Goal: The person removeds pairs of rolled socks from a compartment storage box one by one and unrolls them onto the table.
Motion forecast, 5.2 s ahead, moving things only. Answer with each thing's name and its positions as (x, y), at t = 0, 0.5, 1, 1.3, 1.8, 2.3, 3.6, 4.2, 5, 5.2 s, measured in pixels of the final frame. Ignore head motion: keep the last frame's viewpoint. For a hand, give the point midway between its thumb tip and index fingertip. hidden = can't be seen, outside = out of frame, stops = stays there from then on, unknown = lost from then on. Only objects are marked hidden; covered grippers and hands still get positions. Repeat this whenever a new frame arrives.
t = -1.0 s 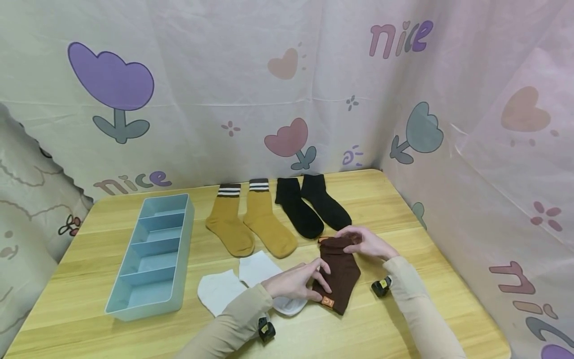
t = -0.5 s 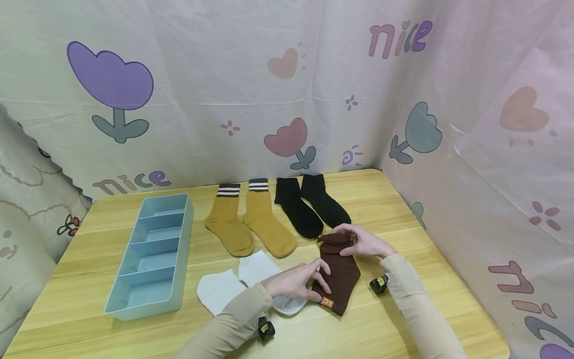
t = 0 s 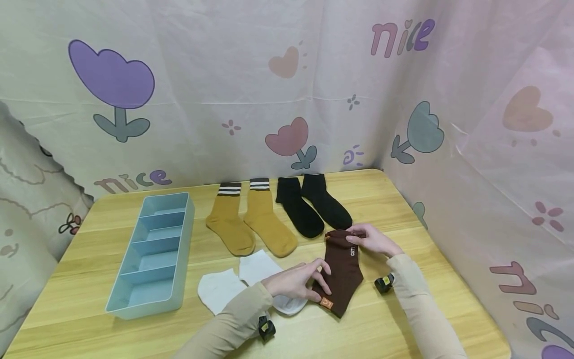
left hand: (321, 291) (321, 291) (321, 291) (321, 291) (320, 291) (319, 288) (308, 249) (301, 240) (306, 235) (304, 234)
right hand: (339, 240) (337, 244) (334, 236) (334, 232) (336, 230) (345, 233) (378, 271) (374, 289) (375, 294) (378, 291)

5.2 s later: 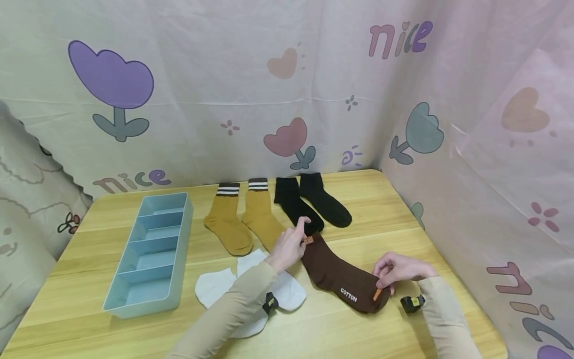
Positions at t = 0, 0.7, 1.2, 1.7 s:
brown sock with orange trim: (339, 276) (360, 258) (370, 255) hidden
left hand: (302, 234) (316, 216) (325, 219) unknown
right hand: (375, 291) (396, 272) (401, 265) unknown

